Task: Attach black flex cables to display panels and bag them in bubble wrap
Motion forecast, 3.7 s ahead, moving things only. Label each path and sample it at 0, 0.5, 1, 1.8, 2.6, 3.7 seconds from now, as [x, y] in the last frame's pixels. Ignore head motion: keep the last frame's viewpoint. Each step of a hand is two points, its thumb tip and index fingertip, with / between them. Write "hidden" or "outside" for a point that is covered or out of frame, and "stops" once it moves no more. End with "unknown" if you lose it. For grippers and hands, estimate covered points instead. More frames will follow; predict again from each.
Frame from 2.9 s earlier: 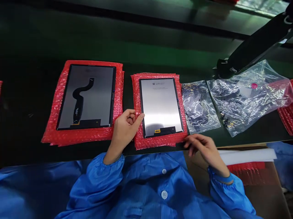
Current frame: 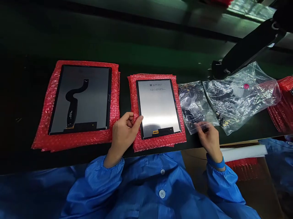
black S-shaped flex cable: [198, 117] [216, 134] [201, 116] [156, 108] [154, 110] [153, 108]
left hand: [142, 117]/[136, 121] [141, 117]/[137, 119] [141, 117]/[136, 117] [154, 143]/[155, 134] [153, 141]/[155, 136] [151, 136]/[154, 135]
right hand: [196, 123]/[196, 127] [225, 135]/[228, 147] [198, 123]/[200, 121] [157, 132]/[161, 131] [157, 133]/[162, 134] [155, 132]/[158, 134]

